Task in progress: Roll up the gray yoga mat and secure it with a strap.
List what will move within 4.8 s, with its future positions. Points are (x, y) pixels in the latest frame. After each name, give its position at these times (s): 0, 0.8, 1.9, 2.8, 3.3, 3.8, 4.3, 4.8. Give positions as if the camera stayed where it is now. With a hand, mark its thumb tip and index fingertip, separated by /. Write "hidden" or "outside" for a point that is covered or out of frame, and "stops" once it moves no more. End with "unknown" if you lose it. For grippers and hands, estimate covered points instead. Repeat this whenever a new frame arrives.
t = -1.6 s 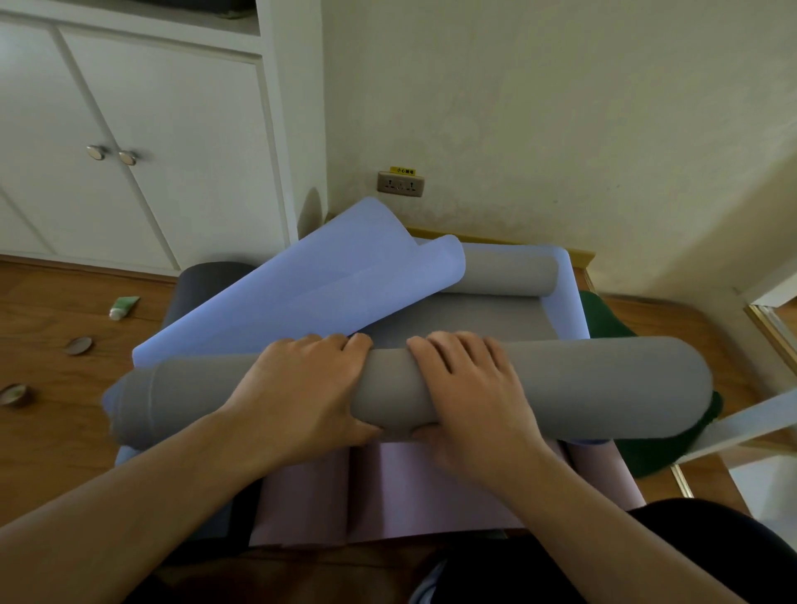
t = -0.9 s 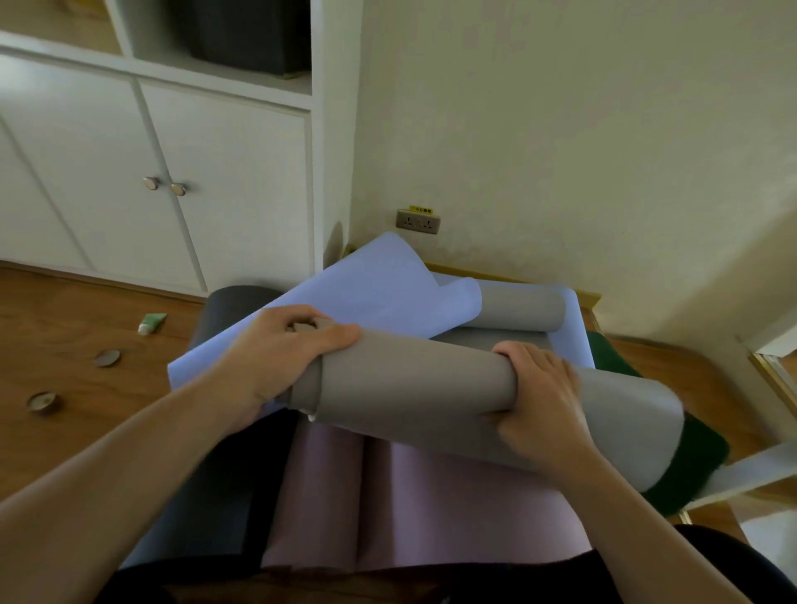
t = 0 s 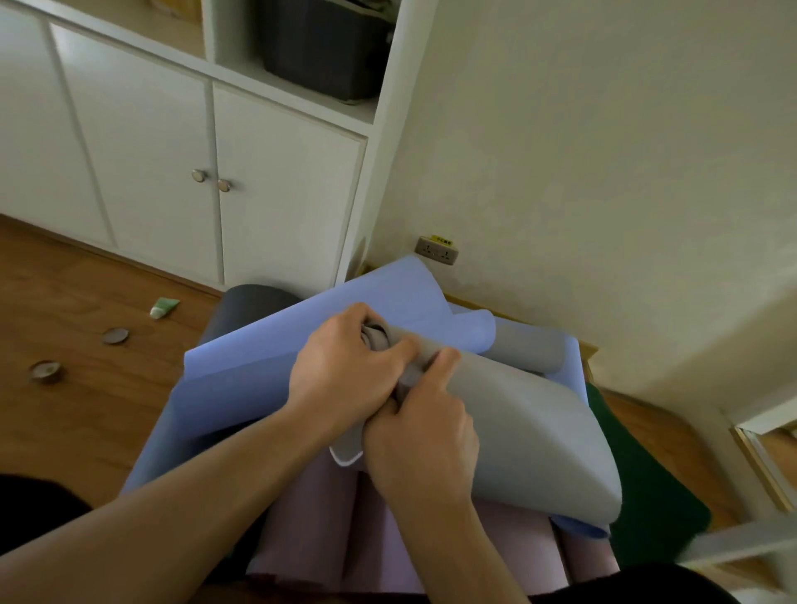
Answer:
gray yoga mat: (501, 423) (522, 452) (500, 425) (488, 426) (434, 458) (440, 453) (450, 463) (454, 468)
left hand: (414, 336)/(387, 340) (395, 331)/(392, 341) (391, 306)/(398, 303) (355, 314)/(356, 322) (387, 488)/(406, 434) (406, 466)/(415, 418) (391, 487)/(406, 435) (393, 507)/(417, 431)
right hand: (394, 392)/(431, 355) (372, 425)/(389, 434) (518, 462)/(521, 367) (483, 457)/(494, 389) (440, 495)/(449, 417) (498, 520)/(500, 418) (504, 525)/(499, 439) (492, 512)/(486, 438)

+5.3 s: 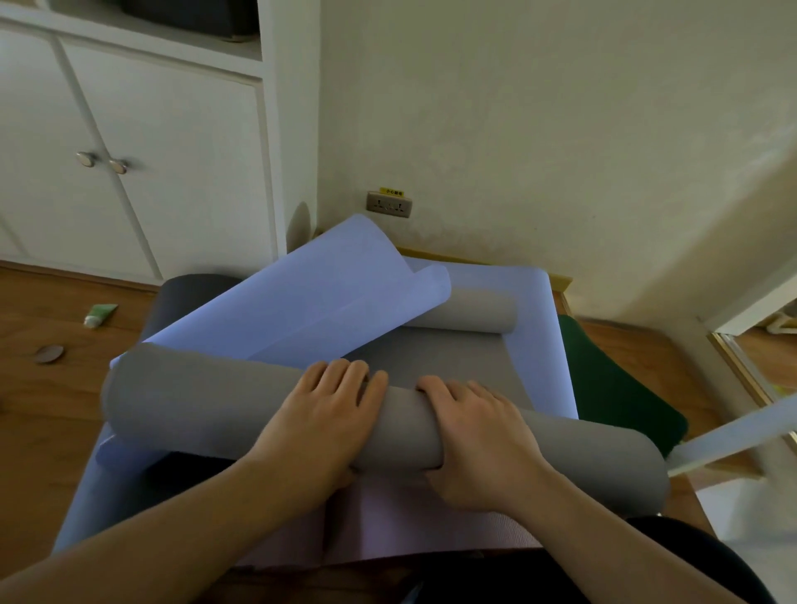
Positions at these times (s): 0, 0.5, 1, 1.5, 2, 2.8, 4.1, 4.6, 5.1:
gray yoga mat: (396, 427) (392, 422) (385, 429) (386, 434) (381, 433) (390, 431) (380, 435) stops
left hand: (346, 483)/(366, 387) (366, 465)/(377, 388) (370, 464)/(377, 400) (369, 466)/(378, 404) (356, 471)/(366, 406) (350, 489)/(363, 390) (359, 484)/(370, 397) (354, 488)/(367, 401) (352, 484)/(367, 400)
right hand: (424, 468)/(417, 389) (425, 469)/(422, 391) (419, 477)/(419, 387) (409, 484)/(410, 380) (409, 488)/(407, 379) (412, 468)/(411, 389) (407, 491)/(405, 383) stops

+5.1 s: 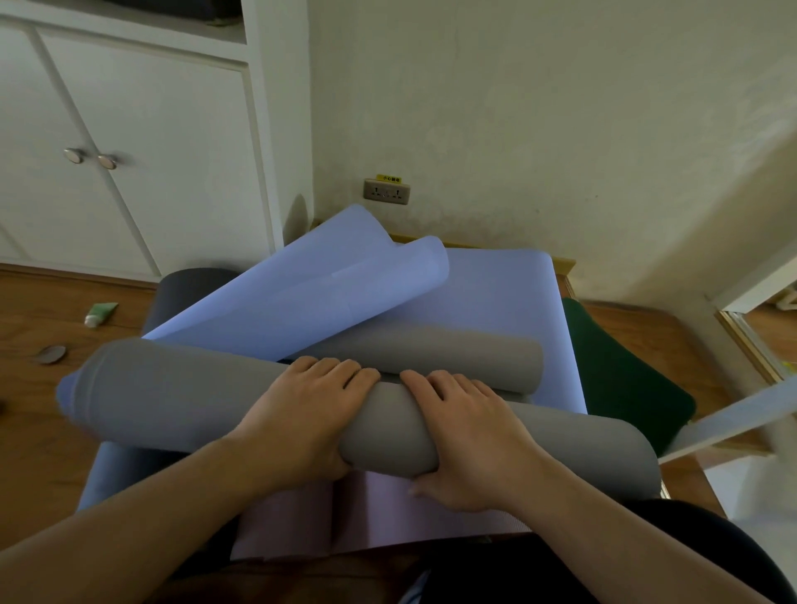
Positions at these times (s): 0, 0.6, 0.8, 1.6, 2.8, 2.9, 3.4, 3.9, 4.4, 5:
left hand: (353, 475)/(366, 391) (369, 475)/(374, 390) (347, 479)/(354, 382) (365, 462)/(370, 379) (359, 474)/(366, 388) (355, 474)/(356, 389) (357, 471)/(352, 382) (352, 487)/(359, 384) (356, 488)/(360, 389) (342, 486)/(354, 383)
right hand: (404, 482)/(403, 368) (409, 474)/(405, 374) (407, 462)/(408, 375) (414, 467)/(409, 370) (408, 469)/(407, 378) (403, 465)/(405, 374) (406, 464)/(408, 373) (407, 468)/(405, 378) (415, 471)/(409, 384) (414, 469)/(407, 377)

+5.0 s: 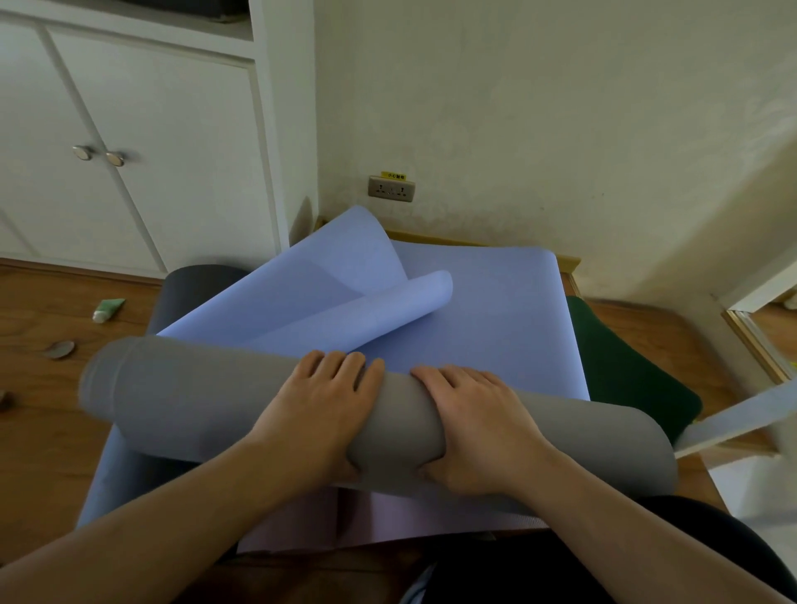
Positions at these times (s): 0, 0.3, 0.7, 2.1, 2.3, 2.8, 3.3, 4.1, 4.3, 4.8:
gray yoga mat: (395, 430) (382, 435) (392, 420) (386, 433) (390, 428) (390, 435) (386, 428) (392, 428) (381, 421) (380, 423)
left hand: (349, 481)/(361, 379) (361, 465)/(369, 394) (354, 461)/(372, 380) (371, 468)/(380, 376) (352, 477)/(364, 352) (379, 471)/(382, 377) (373, 462)/(376, 378) (347, 474)/(362, 365) (362, 456)/(365, 369) (358, 456)/(364, 366)
right hand: (420, 464)/(414, 373) (427, 480)/(410, 375) (430, 462)/(415, 367) (430, 464)/(414, 360) (428, 454)/(417, 362) (427, 452)/(414, 359) (428, 460)/(415, 358) (426, 452)/(415, 355) (428, 469)/(418, 349) (427, 458)/(416, 353)

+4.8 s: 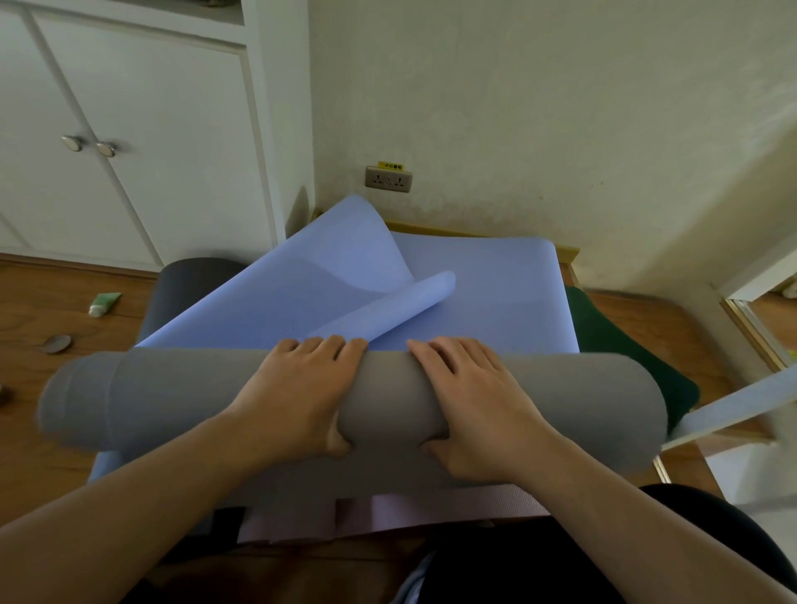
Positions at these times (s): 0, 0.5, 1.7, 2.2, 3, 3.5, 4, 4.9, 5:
gray yoga mat: (377, 413) (394, 383) (422, 359) (413, 362) (479, 411) (484, 416) (477, 413) (377, 360) (374, 356)
left hand: (355, 447)/(360, 357) (320, 403)/(313, 347) (301, 324)/(248, 257) (270, 292)/(221, 270) (310, 306)/(325, 299) unknown
right hand: (424, 448)/(412, 343) (447, 409)/(435, 329) (284, 370)/(352, 270) (293, 340)/(298, 265) (321, 373)/(316, 358) (325, 377)/(321, 355) (295, 376)/(294, 347) (405, 395)/(430, 300) (398, 390)/(425, 302)

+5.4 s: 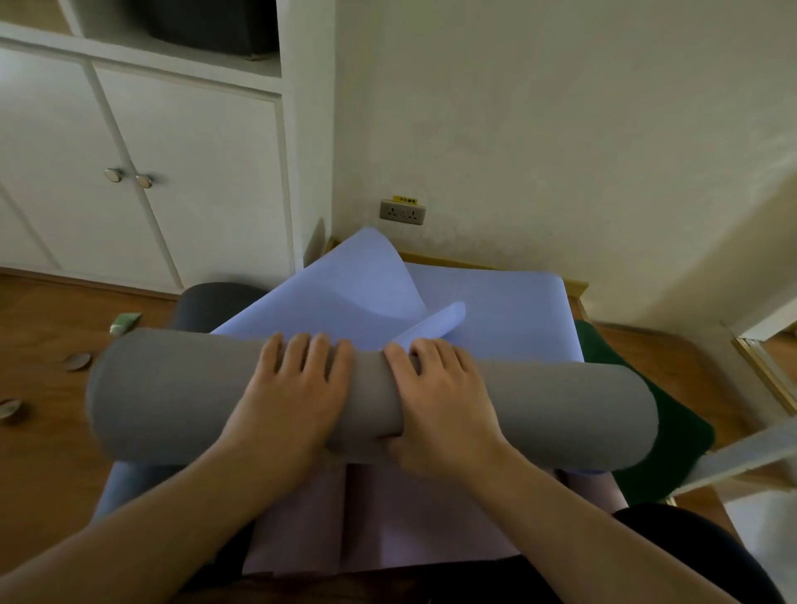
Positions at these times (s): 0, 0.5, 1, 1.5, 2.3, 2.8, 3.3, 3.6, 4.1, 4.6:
gray yoga mat: (371, 405) (362, 404) (355, 409) (357, 411) (334, 419) (348, 407) (327, 396) (332, 368) (330, 295) (301, 254)
left hand: (334, 472)/(327, 365) (338, 435)/(340, 352) (336, 441)/(338, 366) (323, 459)/(336, 353) (339, 464)/(332, 371) (333, 451)/(332, 355) (330, 456)/(316, 355) (339, 412)/(316, 327) (327, 336)/(326, 298) (349, 340)/(274, 249)
right hand: (392, 440)/(397, 357) (419, 454)/(395, 335) (395, 464)/(378, 336) (379, 449)/(367, 345) (380, 467)/(350, 344) (376, 448)/(363, 350) (381, 440)/(336, 341) (378, 404)/(350, 312) (339, 332)/(351, 297) (283, 379)/(348, 287)

